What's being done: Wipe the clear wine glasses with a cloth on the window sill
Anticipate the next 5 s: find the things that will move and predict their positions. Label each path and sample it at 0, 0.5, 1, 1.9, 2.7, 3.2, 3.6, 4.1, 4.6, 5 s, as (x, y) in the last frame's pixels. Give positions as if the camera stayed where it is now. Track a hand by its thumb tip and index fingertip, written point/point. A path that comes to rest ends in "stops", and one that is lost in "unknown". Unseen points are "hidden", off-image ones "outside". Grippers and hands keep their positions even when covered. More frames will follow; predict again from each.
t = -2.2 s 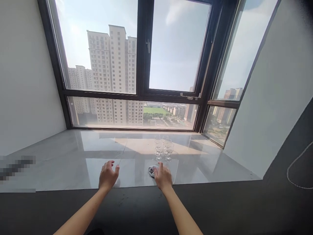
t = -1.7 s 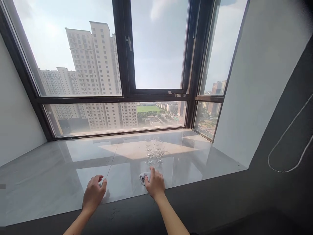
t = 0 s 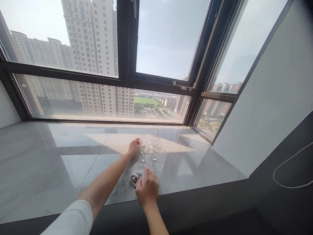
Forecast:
clear wine glass: (142, 141) (81, 139) (65, 145) stops
clear wine glass: hidden (143, 146) (143, 146) (145, 142) (69, 145) (73, 141) stops
clear wine glass: (143, 152) (143, 152) (143, 152) (143, 152) (143, 152) (143, 152) (143, 152) (144, 152) (85, 159) (51, 162)
left hand: (141, 144)/(141, 140) (85, 144)/(83, 142) (80, 145)/(63, 142) (149, 141)/(145, 137) (74, 142)/(65, 142) (74, 138)/(60, 133) (81, 131)/(65, 124) (151, 152)/(143, 141) (88, 151)/(79, 148) (57, 151)/(43, 150)

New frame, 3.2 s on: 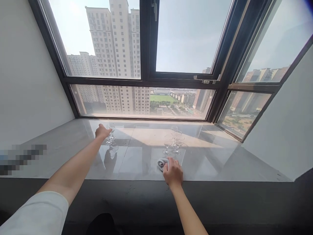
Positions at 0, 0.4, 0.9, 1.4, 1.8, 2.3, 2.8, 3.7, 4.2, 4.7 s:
clear wine glass: (167, 145) (167, 145) (168, 143) (122, 145) (100, 145) stops
clear wine glass: hidden hidden hidden hidden hidden (177, 145) (177, 145) (165, 142) (125, 136) (121, 135)
left hand: (113, 129)/(103, 126) (118, 124)/(108, 118) (174, 144)/(166, 134) (124, 139)/(117, 137) (103, 138)/(95, 137) (108, 140)/(91, 137) (100, 159)/(98, 157) (101, 160)/(100, 160) (103, 161)/(101, 161) (104, 161)/(102, 161)
right hand: (167, 163)/(167, 159) (167, 163)/(167, 159) (168, 164)/(167, 159) (168, 163)/(167, 160) (168, 163)/(167, 160) (167, 163)/(167, 160) (172, 156)/(179, 151) (160, 138)/(168, 135) (122, 130)/(129, 128) (119, 131)/(126, 128)

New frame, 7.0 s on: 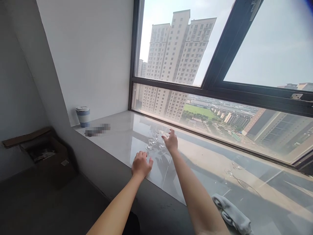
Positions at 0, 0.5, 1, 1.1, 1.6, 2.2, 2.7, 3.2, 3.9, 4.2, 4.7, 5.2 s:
gray cleaning cloth: (232, 214) (232, 214) (232, 214) (232, 214) (232, 214) (232, 214) (232, 214) (232, 214) (240, 213) stops
clear wine glass: (234, 170) (234, 170) (234, 170) (238, 170) (187, 147) (162, 144) (161, 146) (161, 146) (162, 144) (171, 156) (180, 163) (179, 162)
left hand: (150, 158)/(148, 158) (150, 158)/(148, 158) (150, 157)/(148, 158) (150, 157)/(148, 158) (150, 157)/(148, 158) (149, 157)/(148, 159) (149, 158)/(148, 159) (153, 160)/(153, 158) (165, 155)/(163, 149) (175, 171)/(174, 165) (178, 179)/(180, 177) (178, 173)/(176, 171)
right hand: (163, 135)/(170, 129) (167, 136)/(174, 130) (232, 152)/(249, 151) (233, 155)/(250, 155) (188, 143)/(195, 136) (160, 140)/(168, 132) (174, 153)/(178, 144) (225, 203)/(225, 195) (226, 201)/(228, 197) stops

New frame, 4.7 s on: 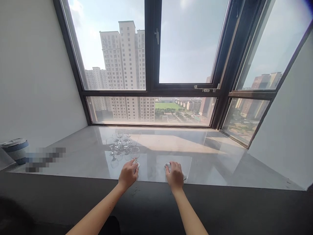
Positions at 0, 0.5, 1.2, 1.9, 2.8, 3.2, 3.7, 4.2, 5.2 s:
gray cleaning cloth: (170, 169) (170, 169) (169, 169) (170, 169) (169, 169) (167, 169) (168, 171) (166, 168) (127, 157)
right hand: (168, 166)/(169, 164) (168, 165)/(169, 163) (167, 166)/(168, 164) (168, 166)/(169, 164) (168, 166)/(169, 164) (169, 166)/(169, 165) (168, 166)/(169, 164) (168, 171)/(171, 163) (129, 156)/(130, 140)

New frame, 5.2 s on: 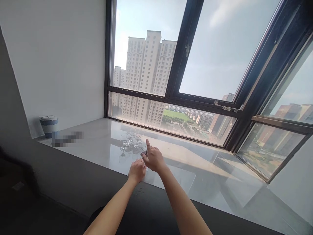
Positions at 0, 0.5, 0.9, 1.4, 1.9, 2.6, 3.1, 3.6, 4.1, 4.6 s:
gray cleaning cloth: (145, 155) (145, 150) (145, 152) (147, 154) (149, 151) (146, 163) (141, 165) (145, 163) stops
clear wine glass: (145, 159) (144, 159) (144, 159) (145, 157) (147, 155) (145, 159) (141, 160) (148, 154) (158, 145) (187, 156)
left hand: (145, 166)/(145, 164) (143, 165)/(146, 161) (143, 165)/(145, 163) (144, 165)/(144, 166) (144, 165)/(145, 165) (143, 164)/(143, 166) (136, 157)/(137, 162) (139, 158)/(139, 159) (145, 160)/(139, 153) (147, 162)/(142, 157)
right hand: (144, 154)/(147, 140) (139, 150)/(143, 142) (139, 150)/(143, 143) (146, 152)/(148, 142) (152, 143)/(154, 135) (152, 154)/(154, 153) (146, 158)/(147, 155) (145, 154)/(153, 146) (155, 144)/(167, 138) (186, 149)/(197, 148)

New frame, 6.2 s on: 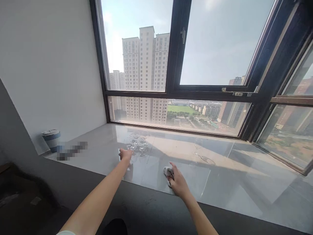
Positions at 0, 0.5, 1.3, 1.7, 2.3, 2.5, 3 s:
gray cleaning cloth: (169, 176) (170, 173) (179, 167) (156, 155) (155, 155) (156, 153) (156, 158)
clear wine glass: (129, 149) (139, 154) (159, 163) stops
right hand: (171, 176)/(170, 163) (171, 175)/(171, 162) (178, 165)/(183, 156) (159, 158)/(157, 144) (155, 154)/(156, 143) (157, 155)/(159, 142) (155, 155)/(154, 143)

